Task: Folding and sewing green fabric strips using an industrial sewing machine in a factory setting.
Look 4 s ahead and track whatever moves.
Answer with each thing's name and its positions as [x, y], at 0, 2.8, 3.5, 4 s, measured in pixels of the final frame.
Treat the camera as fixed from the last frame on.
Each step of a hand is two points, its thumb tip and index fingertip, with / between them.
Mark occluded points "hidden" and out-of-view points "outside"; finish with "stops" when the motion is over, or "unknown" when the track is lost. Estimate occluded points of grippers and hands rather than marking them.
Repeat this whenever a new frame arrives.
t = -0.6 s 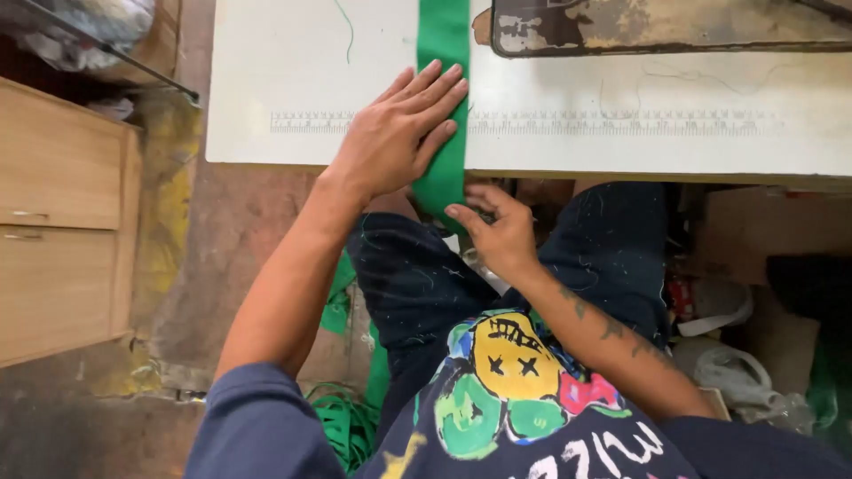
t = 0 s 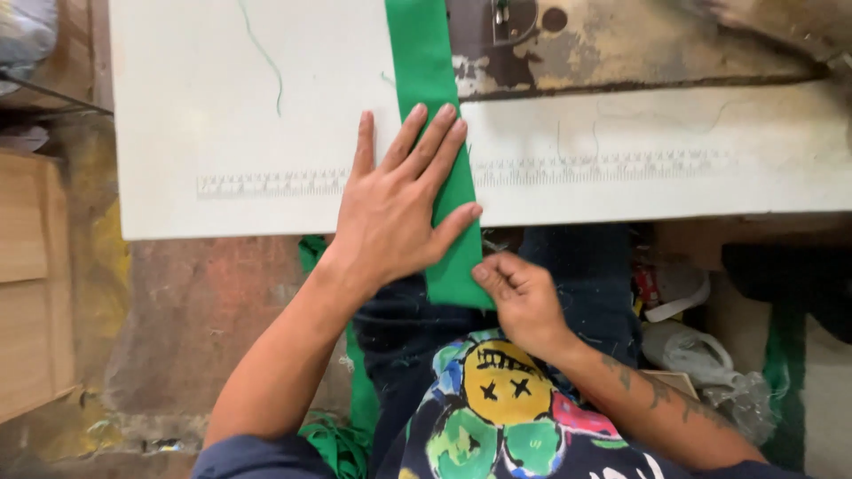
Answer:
long green fabric strip: [433, 133] [483, 122] [484, 109] [467, 104]
left hand: [482, 207]/[465, 120] [520, 64]/outside [516, 56]/outside [454, 177]/[450, 14]

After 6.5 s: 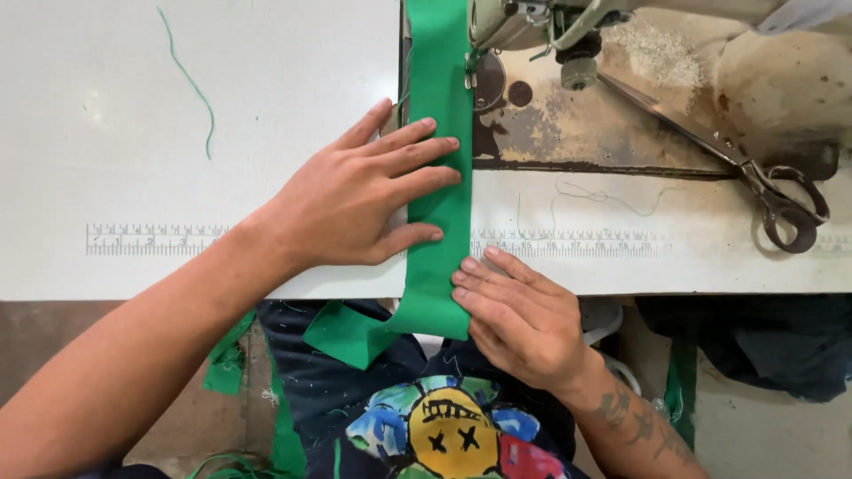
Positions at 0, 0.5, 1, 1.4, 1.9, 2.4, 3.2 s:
long green fabric strip: [439, 200] [440, 148] [436, 132] [438, 180] outside outside [448, 201]
left hand: [442, 240]/[457, 177] [437, 135]/[458, 72] outside [386, 273]/[485, 299] outside unknown
right hand: [466, 311]/[453, 292] [465, 209]/[459, 202] [464, 202]/[442, 179] [445, 322]/[460, 258] [550, 255]/[582, 222] [502, 181]/[493, 173] [466, 361]/[455, 349]

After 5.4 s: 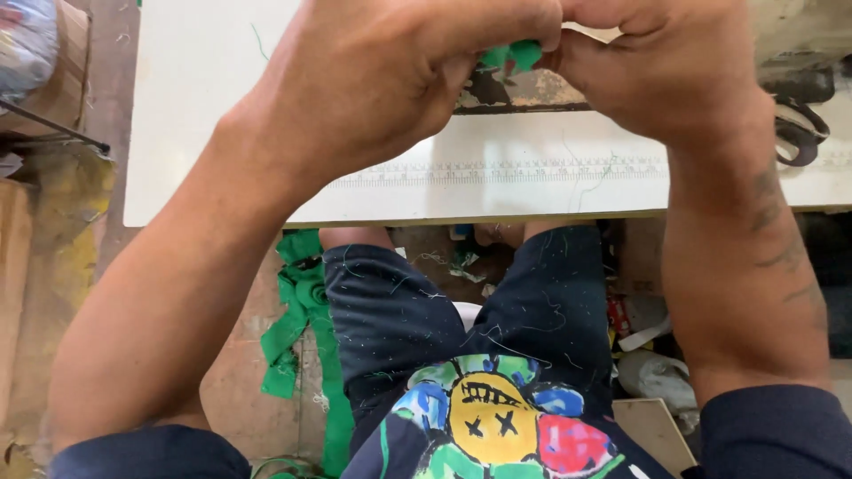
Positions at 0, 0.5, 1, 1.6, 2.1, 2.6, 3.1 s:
long green fabric strip: [509, 56] [462, 171] [465, 124] [460, 63] [462, 55] [460, 74] [458, 19]
left hand: [450, 15]/[543, 19] [475, 150]/[496, 107] [478, 193]/[500, 149] [475, 117]/[496, 74] [474, 139]/[496, 108] [466, 167]/[486, 142] [466, 95]/[481, 81]
right hand: [537, 22]/[546, 33] [484, 264]/[475, 248] [493, 241]/[484, 230] [485, 162]/[480, 150] [490, 158]/[486, 144] [480, 198]/[482, 166] [484, 142]/[475, 100]

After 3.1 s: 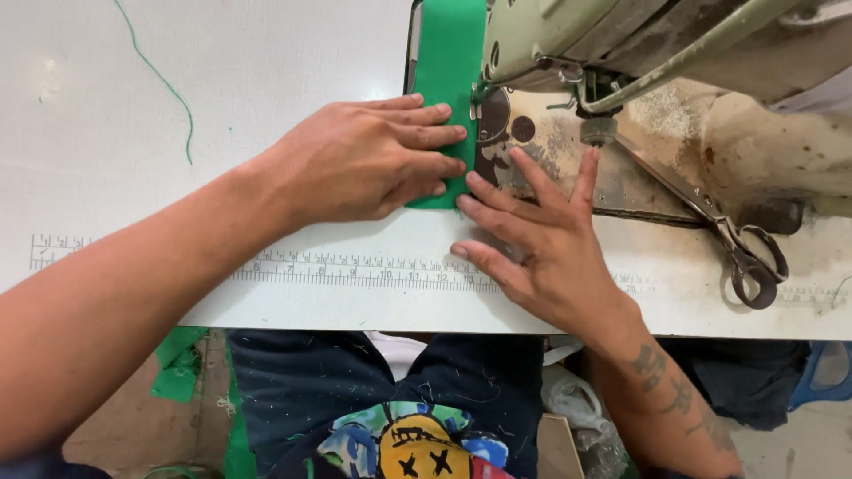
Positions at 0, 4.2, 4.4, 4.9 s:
long green fabric strip: [450, 90] [195, 181] [195, 176] [183, 214]
large metal scissors: [716, 220] [686, 257] [552, 350] [623, 283]
left hand: [447, 195]/[466, 169] [373, 252]/[365, 223] [377, 259]/[364, 226] [294, 332]/[335, 323]
right hand: [459, 251]/[457, 202] [680, 357]/[698, 284] [639, 411]/[574, 353] [632, 343]/[641, 288]

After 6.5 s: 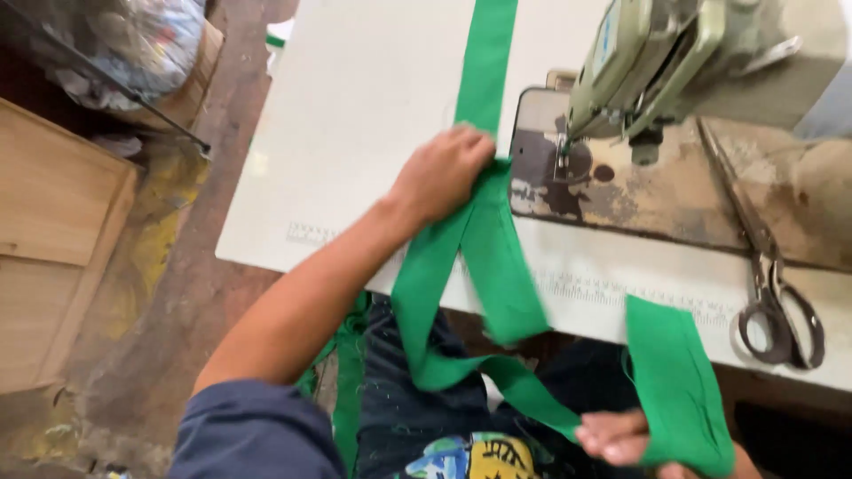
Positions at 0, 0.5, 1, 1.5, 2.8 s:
long green fabric strip: [473, 213] [345, 411] [417, 330] [347, 333] [393, 321]
left hand: [475, 165]/[488, 160] [331, 383]/[342, 348] [374, 320]/[380, 317] [349, 254]/[352, 255] [384, 224]/[371, 233]
right hand: [662, 468]/[612, 452] [685, 421]/[631, 423] [635, 435]/[595, 433] [587, 424]/[549, 424] [579, 434]/[547, 433]

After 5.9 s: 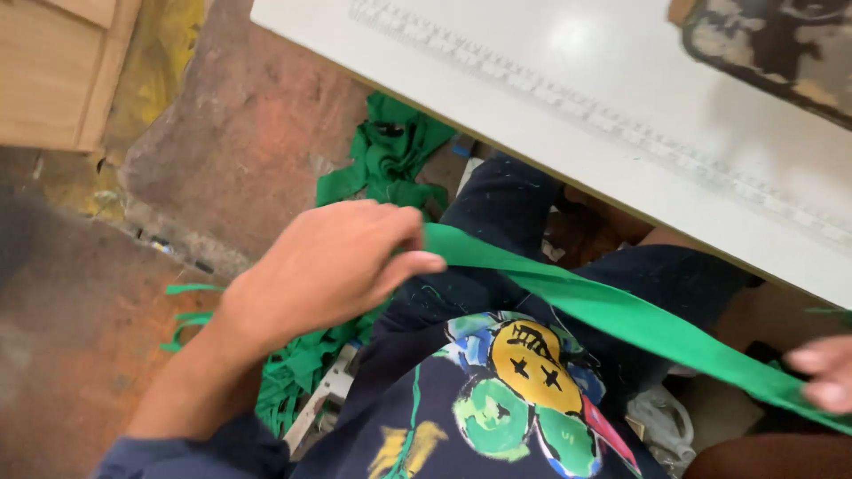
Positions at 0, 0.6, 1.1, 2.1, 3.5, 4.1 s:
long green fabric strip: [586, 299] [504, 68] [696, 173] [730, 161] [689, 147] [682, 101]
left hand: [440, 268]/[405, 258] outside [648, 27]/outside [687, 23]/[737, 13] [636, 92]/[656, 76] [629, 135]/[644, 93]

